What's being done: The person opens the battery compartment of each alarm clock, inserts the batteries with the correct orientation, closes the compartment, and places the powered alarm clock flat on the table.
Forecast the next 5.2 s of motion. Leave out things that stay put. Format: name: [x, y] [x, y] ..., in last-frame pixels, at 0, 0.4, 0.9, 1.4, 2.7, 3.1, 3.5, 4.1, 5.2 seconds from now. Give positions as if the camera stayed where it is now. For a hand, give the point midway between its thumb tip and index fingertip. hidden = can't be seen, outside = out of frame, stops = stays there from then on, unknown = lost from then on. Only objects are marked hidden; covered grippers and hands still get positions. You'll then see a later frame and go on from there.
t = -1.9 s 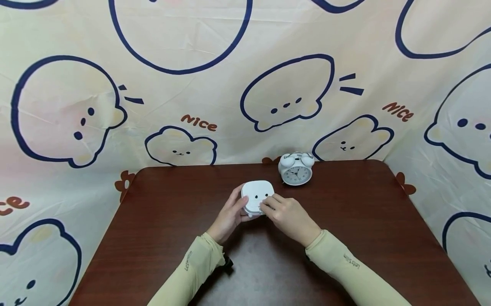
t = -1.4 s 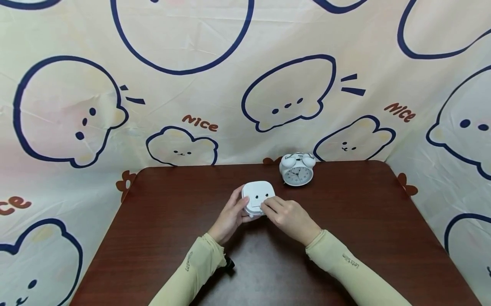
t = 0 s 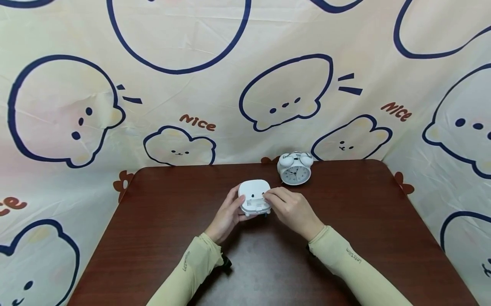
square white alarm clock: [255, 197] [255, 197] [255, 196] [254, 197] [253, 197] [252, 197] [251, 197] [245, 198] [244, 199]
small white battery cover: [260, 197] [272, 188] [283, 184] [291, 196] [290, 205] [290, 205] hidden hidden hidden
blue and black battery: hidden [265, 214] [265, 214] [265, 214] [265, 214] [265, 214] [265, 214] [266, 210] [279, 205]
left hand: [240, 190] [239, 189] [239, 189] [239, 189] [237, 189] [236, 189] [235, 190] [229, 190] [228, 192]
right hand: [260, 198] [270, 189] [282, 186] [290, 196] [292, 204] [292, 204] [276, 201] [259, 210] [273, 207]

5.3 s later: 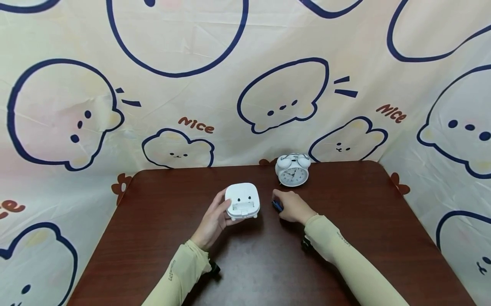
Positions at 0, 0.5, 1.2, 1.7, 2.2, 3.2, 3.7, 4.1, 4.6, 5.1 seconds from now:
blue and black battery: [277, 206] [275, 201] [275, 189] [279, 187] [281, 188] [280, 188] [280, 190] [280, 189] [280, 184] [281, 188]
right hand: [271, 208] [270, 203] [269, 193] [271, 189] [271, 186] [270, 181] [271, 182] [271, 183] [271, 184] [269, 191]

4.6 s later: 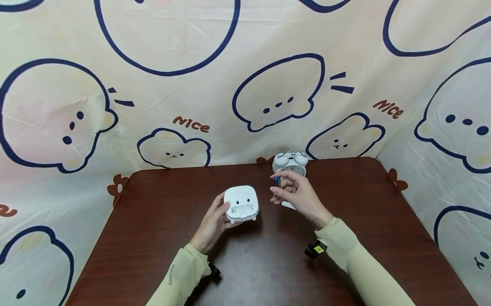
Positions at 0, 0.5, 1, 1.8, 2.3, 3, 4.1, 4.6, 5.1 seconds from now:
blue and black battery: [277, 183] [277, 187] [276, 187] [276, 191] [276, 190] [275, 189] [275, 196] stops
right hand: [267, 183] [266, 190] [264, 189] [265, 194] [264, 192] [264, 192] [263, 201] [264, 198] [265, 197]

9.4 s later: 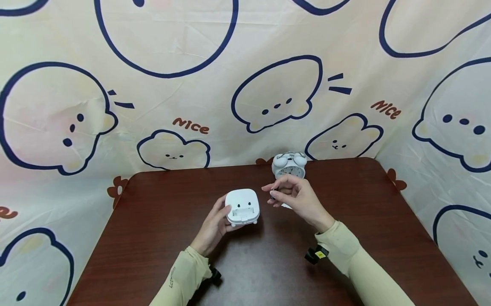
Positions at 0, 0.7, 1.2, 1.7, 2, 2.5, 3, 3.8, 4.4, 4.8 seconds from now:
blue and black battery: [275, 191] [274, 190] [273, 189] [273, 195] [272, 194] [276, 188] [278, 187] [273, 192] [260, 202] [256, 210]
right hand: [267, 193] [268, 188] [265, 189] [263, 197] [263, 196] [267, 180] [271, 180] [268, 186] [258, 204] [254, 211]

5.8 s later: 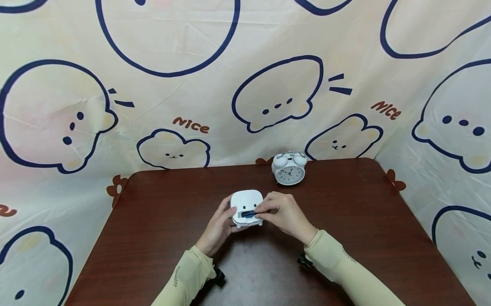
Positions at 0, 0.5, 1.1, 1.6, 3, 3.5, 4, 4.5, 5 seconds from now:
right hand: [250, 214] [251, 213] [246, 220] [245, 219] [244, 217] [245, 216] [246, 217] [246, 214] [264, 192]

